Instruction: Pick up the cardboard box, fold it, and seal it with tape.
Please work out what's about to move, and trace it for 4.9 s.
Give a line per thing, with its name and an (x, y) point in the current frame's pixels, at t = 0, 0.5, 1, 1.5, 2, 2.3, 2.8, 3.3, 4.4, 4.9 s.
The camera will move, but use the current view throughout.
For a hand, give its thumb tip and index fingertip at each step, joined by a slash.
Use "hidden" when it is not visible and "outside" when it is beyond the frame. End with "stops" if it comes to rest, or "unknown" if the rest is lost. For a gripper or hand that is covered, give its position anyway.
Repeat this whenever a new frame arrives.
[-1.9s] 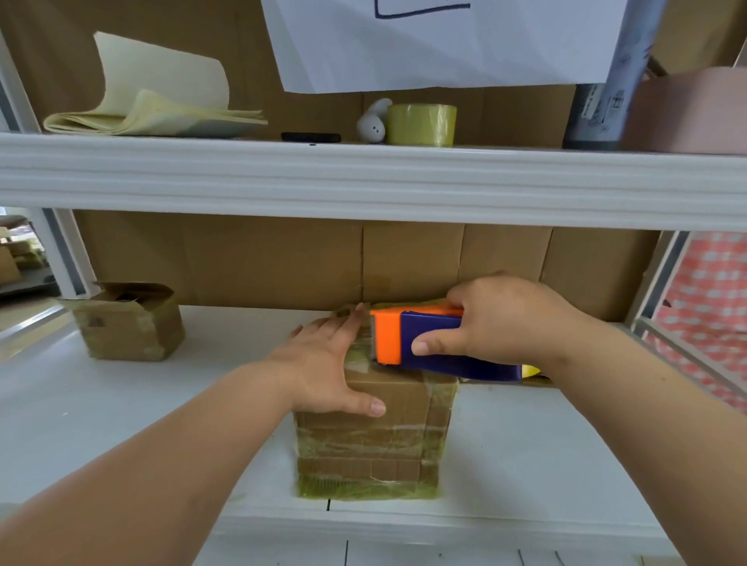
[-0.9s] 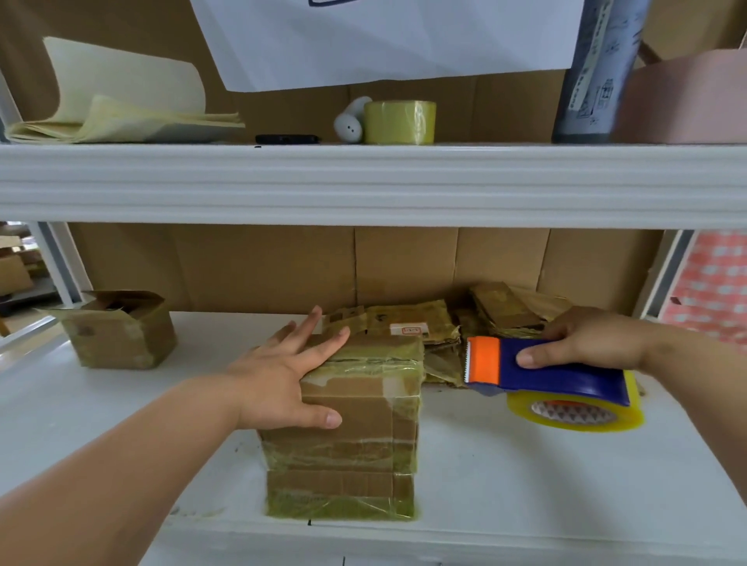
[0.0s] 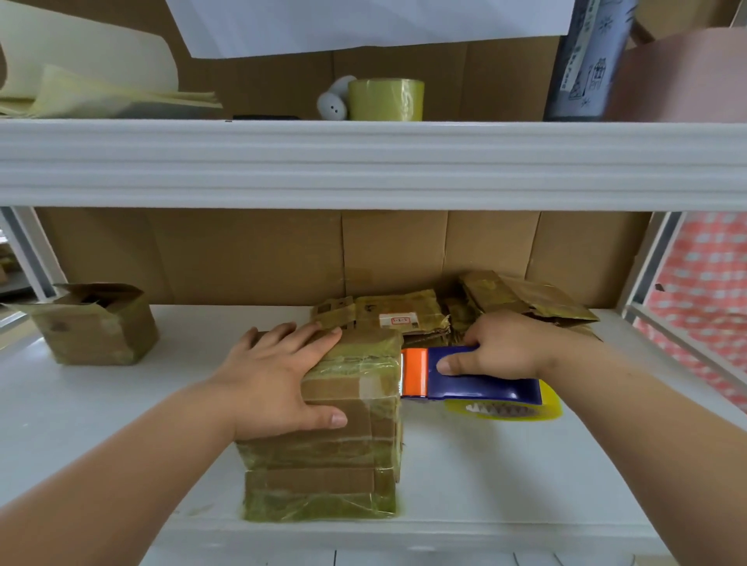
taped cardboard box with shipping label: (327, 414) (317, 421) (324, 407) (314, 406) (315, 401) (322, 404) (334, 408) (339, 404) (314, 409) (314, 409)
blue and orange tape dispenser: (479, 379) (473, 420) (481, 411) (484, 416) (484, 416) (484, 416) (479, 426) (469, 395) (398, 396) (429, 379)
left hand: (348, 415)/(340, 323) (328, 436)/(330, 336) (311, 412)/(345, 333) (350, 414)/(326, 331) (320, 402)/(323, 334) (339, 433)/(333, 355) (355, 418)/(344, 351) (337, 375)/(353, 349) (340, 376)/(336, 386) (292, 363)/(292, 364)
right hand: (433, 360)/(469, 368) (429, 398)/(469, 398) (467, 424)/(492, 412) (361, 391)/(359, 336) (334, 413)/(337, 349) (349, 428)/(343, 375) (480, 412)/(486, 379) (482, 398)/(490, 396) (397, 370)/(434, 359) (428, 357)/(465, 359)

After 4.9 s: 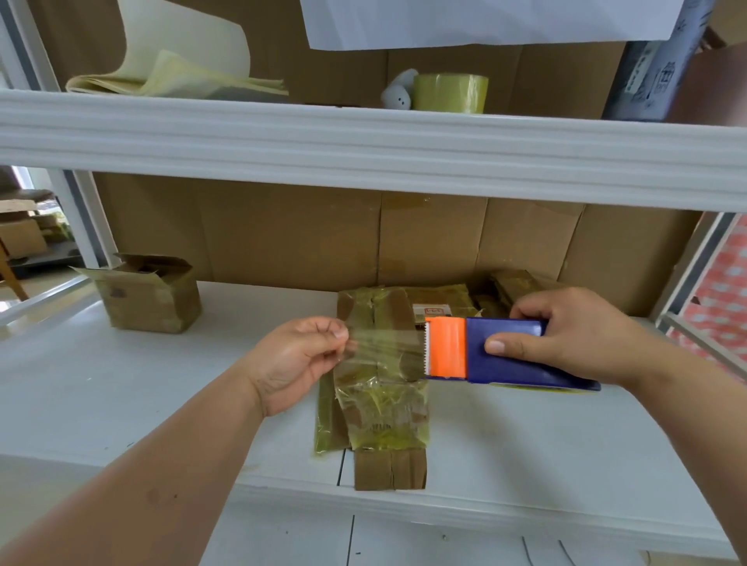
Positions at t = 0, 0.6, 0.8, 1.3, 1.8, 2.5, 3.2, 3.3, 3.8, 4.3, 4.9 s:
taped cardboard box with shipping label: (381, 379) (381, 379) (381, 379) (381, 379) (381, 379) (381, 379) (410, 375) (414, 373) (425, 376) (427, 372) (429, 371)
blue and orange tape dispenser: (504, 354) (495, 344) (487, 348) (493, 331) (523, 326) (504, 356) (544, 385) (552, 386) (552, 388) (576, 374) (541, 372)
left hand: (346, 339)/(347, 340) (323, 325)/(317, 336) (331, 326)/(316, 340) (346, 330)/(329, 336) (350, 333)/(348, 332) (349, 379)/(347, 368) (387, 393)/(371, 416) (392, 407)/(370, 417) (444, 377)/(437, 324) (425, 384)/(423, 337) (433, 392)/(427, 338)
right hand: (491, 338)/(518, 346) (476, 326)/(502, 335) (466, 334)/(503, 345) (470, 314)/(509, 330) (493, 295)/(530, 319) (473, 335)/(511, 343) (504, 356)/(533, 369) (512, 360)/(540, 373) (500, 359)/(519, 374) (522, 352)/(548, 372) (485, 370)/(515, 357)

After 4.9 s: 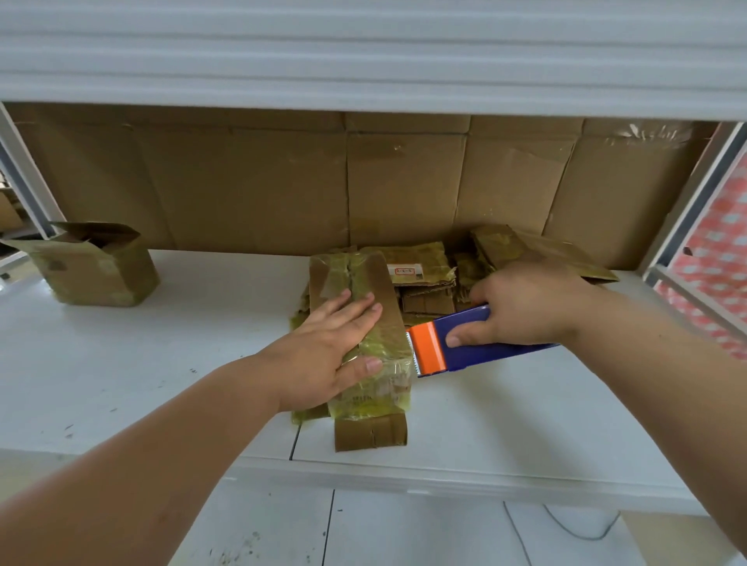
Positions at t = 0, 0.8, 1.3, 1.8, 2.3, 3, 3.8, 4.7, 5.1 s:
taped cardboard box with shipping label: (362, 341) (361, 340) (360, 344) (355, 344) (351, 345) (347, 339) (347, 337) (301, 327) (277, 315)
blue and orange tape dispenser: (479, 341) (471, 362) (469, 385) stops
left hand: (381, 361)/(382, 302) (376, 362)/(373, 297) (369, 365)/(367, 317) (374, 369)/(372, 313) (341, 369)/(357, 312) (333, 355)/(339, 302) (325, 364)/(332, 303) (302, 346)/(275, 279) (252, 335)/(256, 253)
right hand: (442, 335)/(478, 319) (444, 343)/(484, 346) (430, 327)/(419, 297) (385, 370)/(383, 325) (375, 366)/(376, 325) (384, 352)/(405, 313) (400, 361)/(393, 355) (397, 316)/(406, 273) (350, 300)/(366, 269)

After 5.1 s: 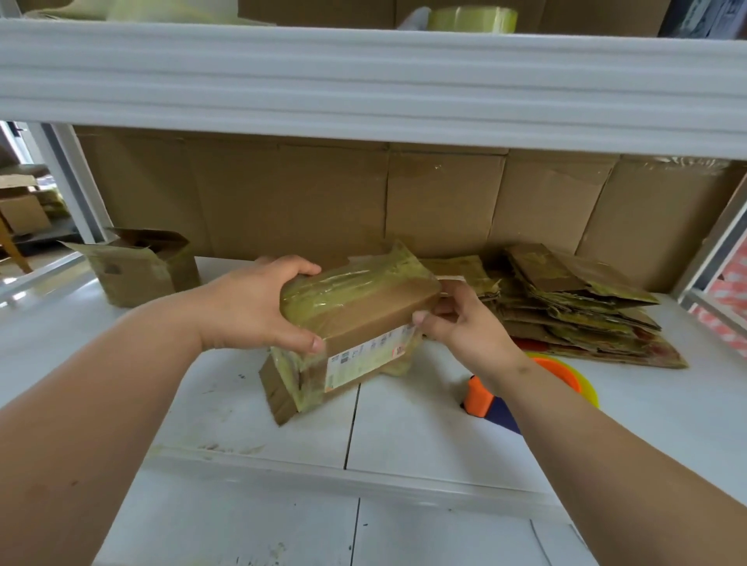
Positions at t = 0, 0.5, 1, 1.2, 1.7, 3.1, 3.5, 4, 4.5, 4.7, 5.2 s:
taped cardboard box with shipping label: (353, 327) (353, 361) (392, 357) (392, 361) (399, 376) (420, 369) (430, 384) stops
blue and orange tape dispenser: (537, 394) (537, 394) (537, 394) (537, 394) (537, 394) (573, 357) (547, 341) (538, 351) (587, 370) (595, 365) (624, 366)
left hand: (326, 345)/(324, 266) (298, 328)/(344, 282) (346, 293)/(360, 276) (390, 343)/(381, 288) (392, 367)/(382, 320) (404, 353)/(410, 331) (445, 287)/(451, 285) (452, 313)/(452, 328) (455, 315)/(456, 335) (449, 299)/(448, 321) (346, 307)/(348, 318)
right hand: (411, 315)/(424, 285) (440, 340)/(418, 303) (421, 356)/(418, 306) (416, 368)/(411, 330) (430, 381)/(421, 342) (551, 362)/(569, 356) (532, 360)/(538, 330) (519, 361)/(536, 346) (552, 340)/(547, 336) (559, 334)/(547, 331) (603, 340)/(594, 340)

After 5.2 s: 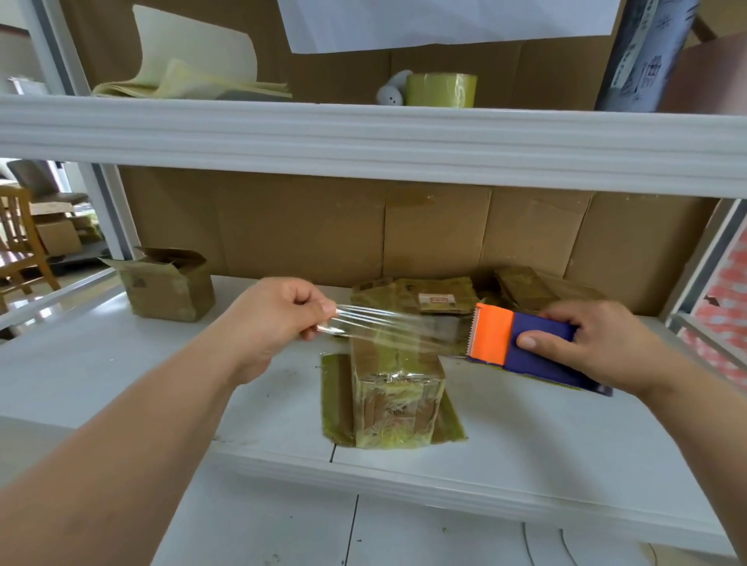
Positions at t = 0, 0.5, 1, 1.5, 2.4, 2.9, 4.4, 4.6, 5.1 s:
taped cardboard box with shipping label: (394, 371) (394, 371) (394, 371) (396, 361) (405, 362) (415, 358) (414, 358) (409, 362) (407, 363)
blue and orange tape dispenser: (531, 347) (547, 363) (542, 369) (508, 377) (509, 377) (544, 375) (502, 367) (507, 373) (534, 384)
left hand: (330, 308)/(331, 318) (314, 355)/(316, 364) (323, 372)/(327, 383) (353, 389)/(345, 400) (433, 369)/(423, 327) (432, 368)/(421, 330) (431, 368)/(418, 324) (407, 373)/(407, 322) (407, 375)/(409, 340)
right hand: (530, 333)/(541, 341) (521, 339)/(546, 358) (509, 345)/(541, 368) (473, 367)/(501, 374) (475, 375)/(510, 374) (522, 369)/(547, 379) (470, 354)/(513, 371) (490, 370)/(515, 377) (443, 370)/(425, 352)

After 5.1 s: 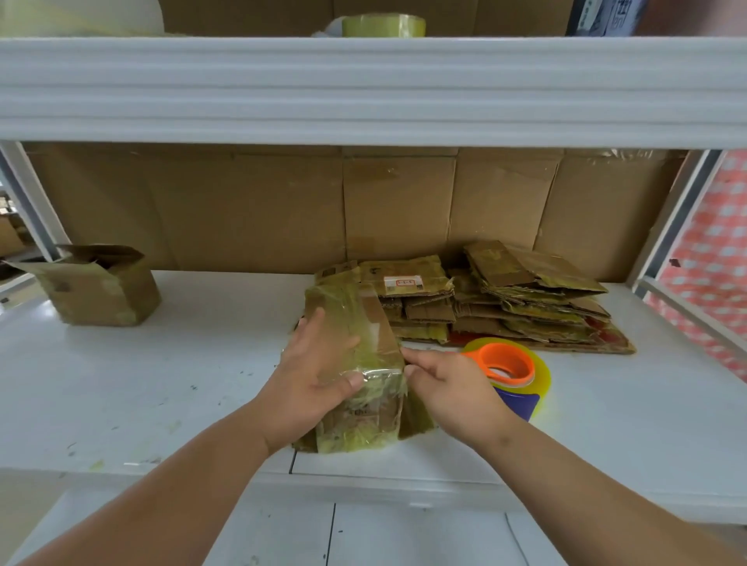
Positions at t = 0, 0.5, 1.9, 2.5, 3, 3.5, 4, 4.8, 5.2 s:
taped cardboard box with shipping label: (360, 364) (354, 368) (351, 365) (351, 362) (351, 361) (350, 360) (352, 362) (291, 323) (201, 361)
left hand: (365, 373)/(367, 333) (322, 327)/(335, 313) (331, 386)/(330, 358) (352, 378)/(328, 355) (334, 389)/(326, 357) (333, 383)/(322, 317) (331, 395)/(317, 320) (234, 336)/(246, 309) (31, 390)/(60, 336)
right hand: (406, 363)/(386, 344) (416, 391)/(393, 371) (387, 380)/(389, 353) (376, 381)/(388, 358) (390, 381)/(388, 357) (383, 374)/(389, 362) (389, 380)/(391, 365) (365, 303)/(359, 302) (301, 339)/(287, 349)

